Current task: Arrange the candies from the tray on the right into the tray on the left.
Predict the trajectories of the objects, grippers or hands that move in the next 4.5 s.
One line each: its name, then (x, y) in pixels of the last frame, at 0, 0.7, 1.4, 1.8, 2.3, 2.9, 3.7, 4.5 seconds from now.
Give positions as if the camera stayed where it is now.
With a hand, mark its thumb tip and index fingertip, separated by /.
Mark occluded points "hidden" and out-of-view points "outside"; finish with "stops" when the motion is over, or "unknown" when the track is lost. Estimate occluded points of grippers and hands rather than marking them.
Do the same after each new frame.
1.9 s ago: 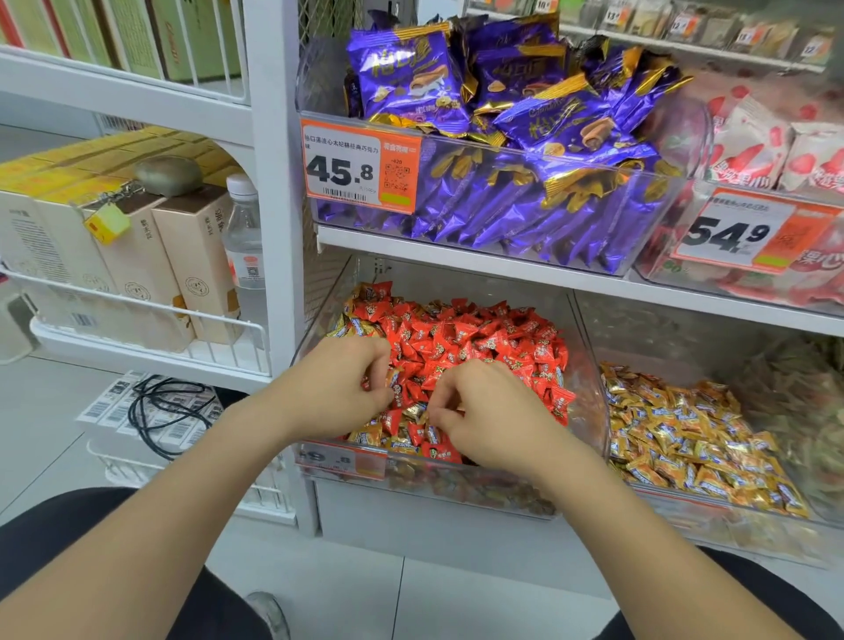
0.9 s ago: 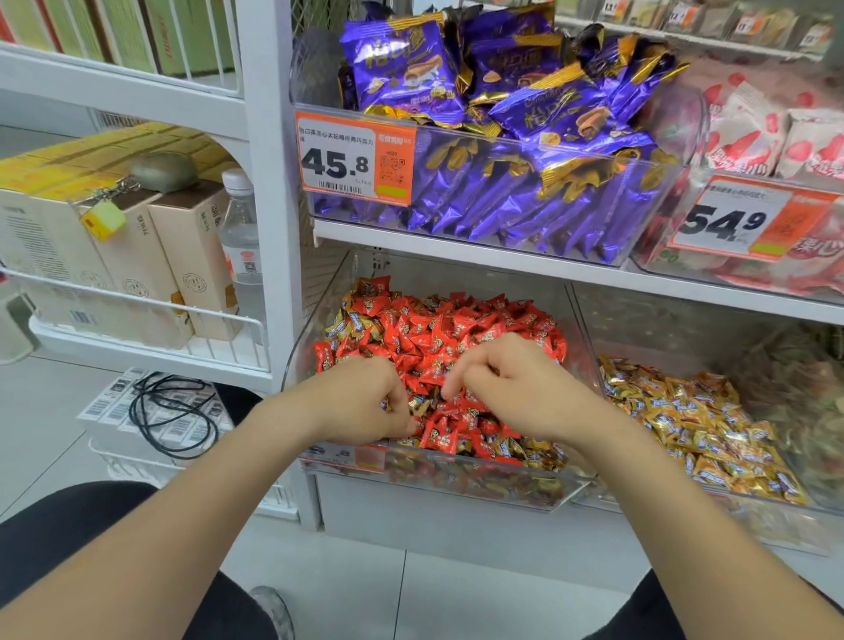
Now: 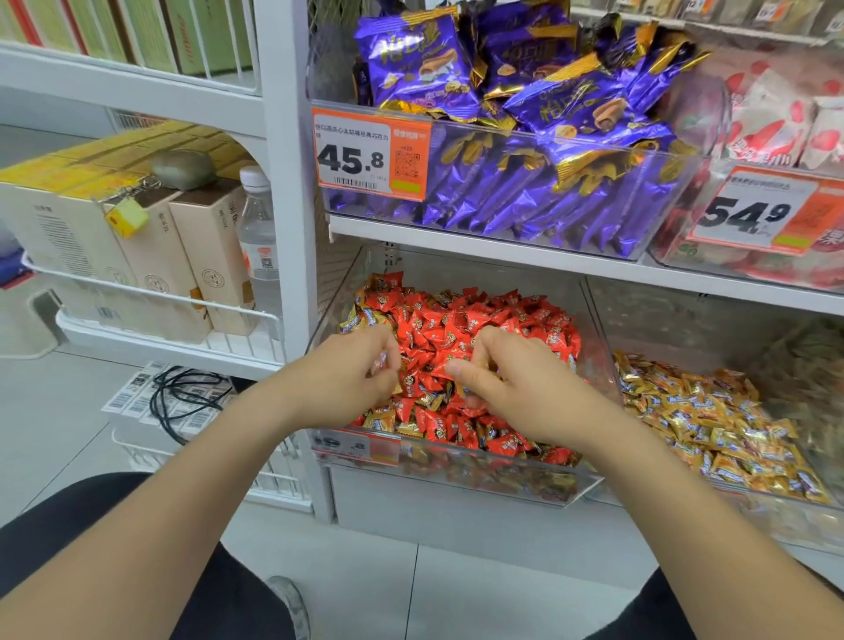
handful of gold-wrapped candies: hidden hidden hidden hidden (428, 410) (486, 336) (514, 373) (484, 349)
left hand: (395, 371)/(394, 377) (393, 429)/(369, 408) (408, 347)/(380, 364) (380, 343)/(383, 359) (406, 345)/(360, 379) (407, 406)/(405, 383) (413, 384)/(407, 389) (402, 341)/(389, 367)
right hand: (447, 364)/(479, 384) (415, 398)/(446, 394) (432, 374)/(423, 385) (414, 433)/(381, 413) (419, 421)/(410, 408) (489, 347)/(473, 329) (494, 374)/(505, 393) (473, 350)/(470, 363)

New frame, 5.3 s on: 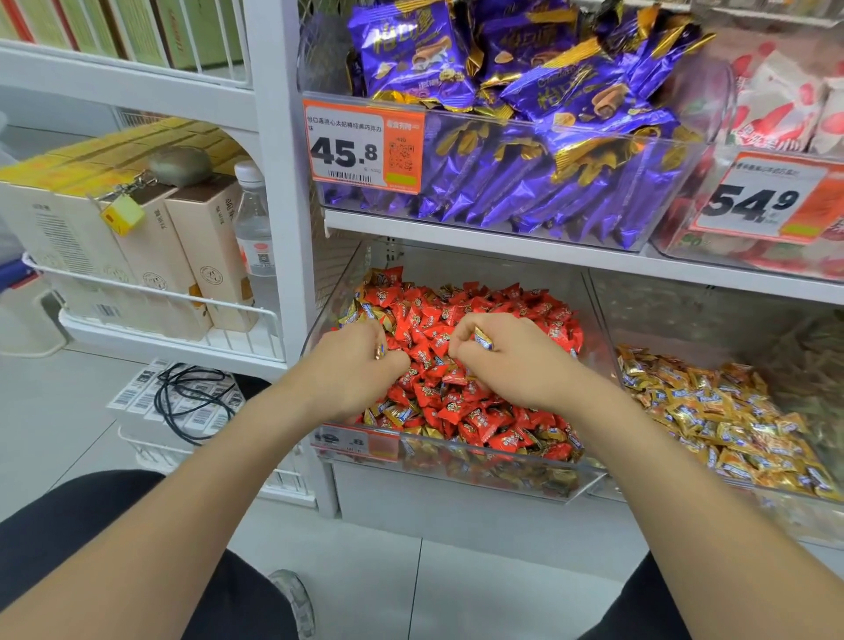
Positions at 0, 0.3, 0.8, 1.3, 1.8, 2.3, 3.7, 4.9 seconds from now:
handful of gold-wrapped candies: (480, 339) (516, 328) (732, 375) hidden hidden hidden hidden hidden
handful of gold-wrapped candies: (380, 350) (418, 344) (686, 387) hidden hidden hidden hidden hidden
bunch of red-wrapped candies: (429, 314) (429, 314) (429, 314) (429, 314) (429, 314) (440, 314) (446, 325) (485, 389)
left hand: (397, 355)/(379, 363) (440, 348)/(445, 368) (713, 403)/(721, 396) (718, 416)/(740, 413) (419, 342)/(385, 313) (425, 307)/(404, 317) (409, 237)/(413, 240) (498, 361)/(486, 323)
right hand: (461, 346)/(457, 361) (506, 325)/(495, 348) (694, 382)/(706, 370) (772, 377)/(746, 374) (453, 388)/(451, 328) (461, 322)/(453, 308) (423, 243)/(416, 240) (491, 372)/(489, 314)

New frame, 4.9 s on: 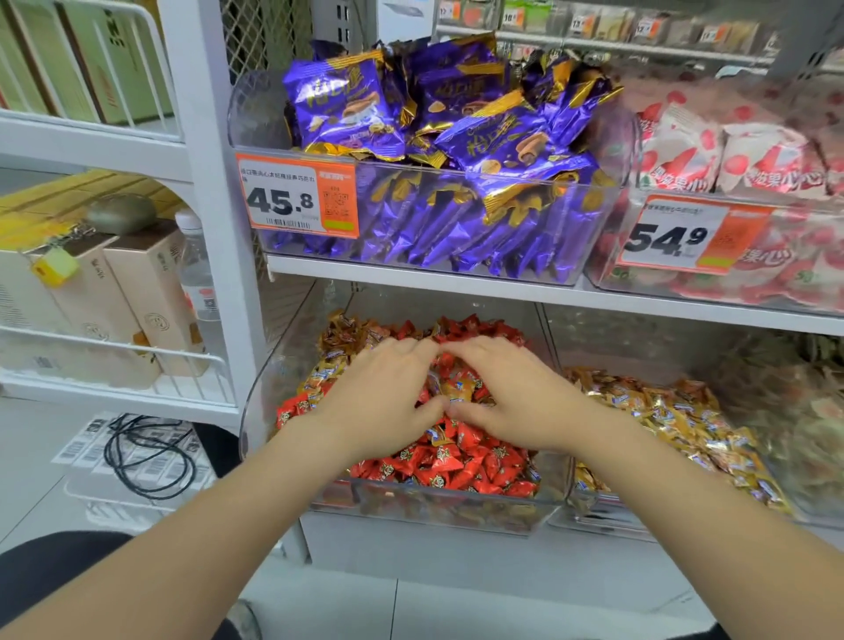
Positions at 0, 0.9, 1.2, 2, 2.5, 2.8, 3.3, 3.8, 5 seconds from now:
handful of gold-wrapped candies: hidden (466, 391) (470, 393) (472, 368) (437, 366) (414, 365) (374, 363) (475, 372) (445, 358)
handful of gold-wrapped candies: hidden hidden (434, 397) (408, 377) hidden hidden hidden hidden (393, 359)
bunch of red-wrapped candies: (439, 425) (411, 438) stops
left hand: (449, 397)/(438, 358) (438, 401)/(434, 376) (437, 405)/(444, 384) (402, 367)/(422, 359) (336, 359)/(352, 384) (312, 448)/(301, 434) (341, 367)/(319, 380) (358, 347)/(361, 339) (390, 361)/(386, 374)
right hand: (443, 408)/(442, 348) (496, 371)/(456, 368) (470, 415)/(449, 388) (472, 369)/(450, 353) (408, 365)/(383, 377) (362, 461)/(307, 426) (368, 369)/(367, 384) (471, 358)/(462, 380) (422, 367)/(417, 361)

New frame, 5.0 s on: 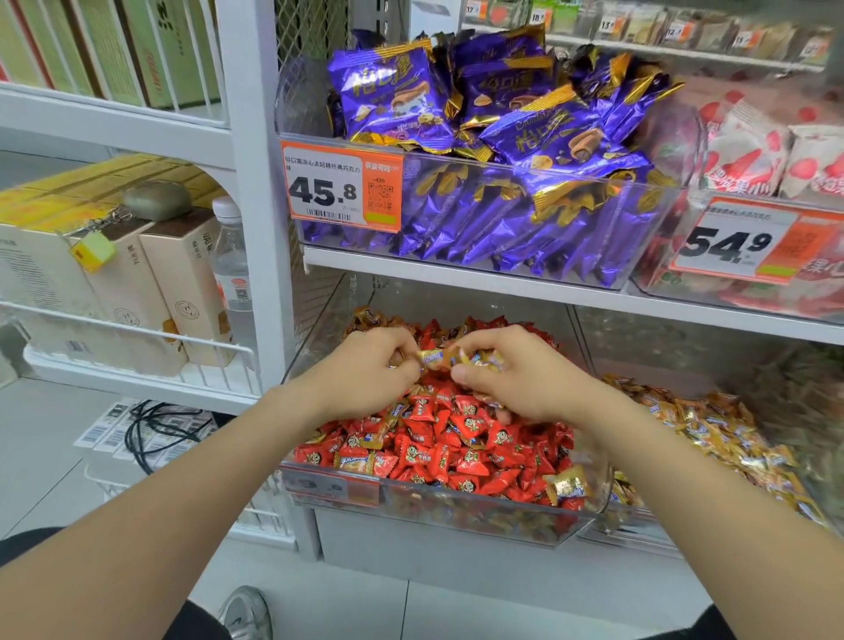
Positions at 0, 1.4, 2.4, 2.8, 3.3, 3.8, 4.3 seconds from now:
handful of gold-wrapped candies: (480, 359) (563, 402) (761, 441) (753, 466) hidden hidden hidden
handful of gold-wrapped candies: (425, 358) (477, 365) (710, 444) (708, 450) hidden hidden hidden
handful of gold-wrapped candies: hidden hidden hidden hidden (586, 493) (587, 410) hidden
left hand: (421, 360)/(417, 373) (482, 382)/(470, 373) (737, 470)/(740, 453) (709, 457)/(735, 443) (543, 480)/(539, 469) (524, 444)/(524, 413) (477, 359)/(488, 349)
right hand: (454, 368)/(449, 361) (530, 405)/(518, 391) (718, 442)/(728, 460) (735, 408)/(717, 385) (599, 470)/(564, 448) (564, 415)/(544, 408) (510, 384)/(502, 357)

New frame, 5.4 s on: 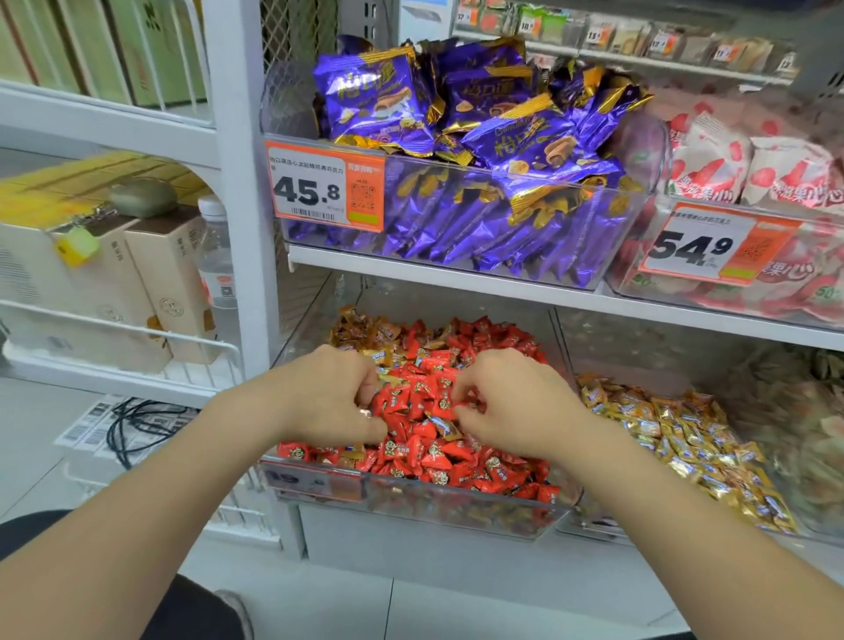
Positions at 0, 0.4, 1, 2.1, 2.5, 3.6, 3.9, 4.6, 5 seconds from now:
handful of gold-wrapped candies: (471, 400) hidden hidden hidden (419, 397) (428, 403) (430, 404) (440, 392) (451, 384)
handful of gold-wrapped candies: (365, 412) (371, 402) (379, 389) (370, 378) hidden hidden (388, 402) (380, 387) hidden
left hand: (380, 431)/(366, 405) (370, 399)/(357, 388) (386, 415)/(394, 384) (379, 383)/(351, 395) (349, 385)/(372, 394) (387, 371)/(407, 383) (409, 424)/(413, 405) (380, 369)/(354, 393) (393, 367)/(340, 388)
right hand: (458, 405)/(448, 401) (438, 433)/(469, 438) (448, 386)/(514, 412) (385, 399)/(394, 375) (402, 406)/(416, 406) (448, 364)/(448, 361) (414, 416)/(418, 400) (421, 399)/(413, 411) (438, 346)/(447, 384)

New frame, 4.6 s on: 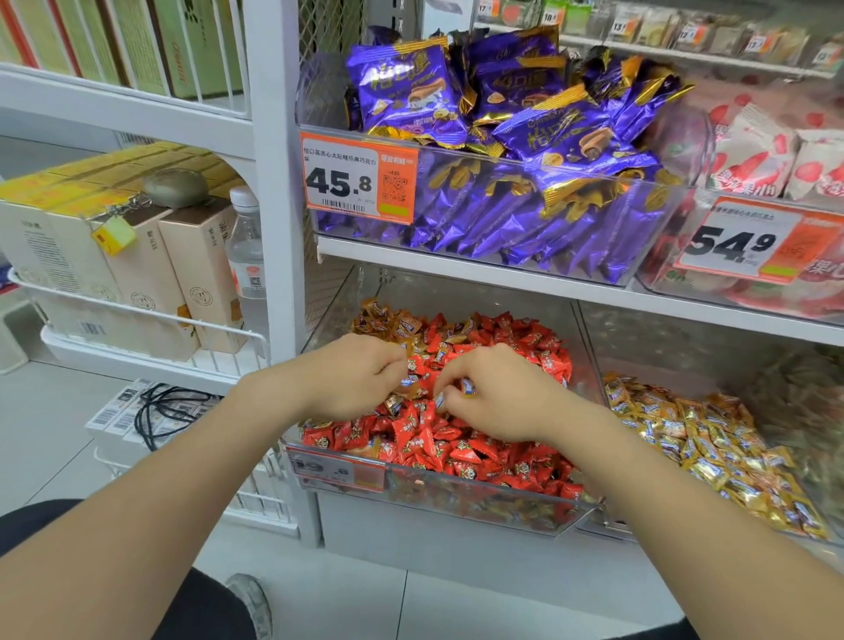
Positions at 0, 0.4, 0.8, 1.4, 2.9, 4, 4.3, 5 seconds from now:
handful of gold-wrapped candies: (464, 387) (476, 378) (464, 352) hidden hidden (503, 339) (593, 362) (707, 478)
handful of gold-wrapped candies: (404, 380) hidden hidden hidden hidden (440, 335) (499, 367) hidden
left hand: (404, 362)/(378, 385) (418, 360)/(364, 380) (388, 331)/(391, 324) (409, 354)/(404, 342) (428, 351)/(410, 336) (473, 342)/(471, 350) (540, 359)/(538, 365) (704, 465)/(713, 435)
right hand: (445, 392)/(436, 405) (462, 341)/(471, 378) (442, 331)/(436, 331) (459, 343)/(457, 344) (460, 314)/(456, 335) (476, 324)/(473, 348) (562, 345)/(570, 376) (679, 498)/(662, 462)

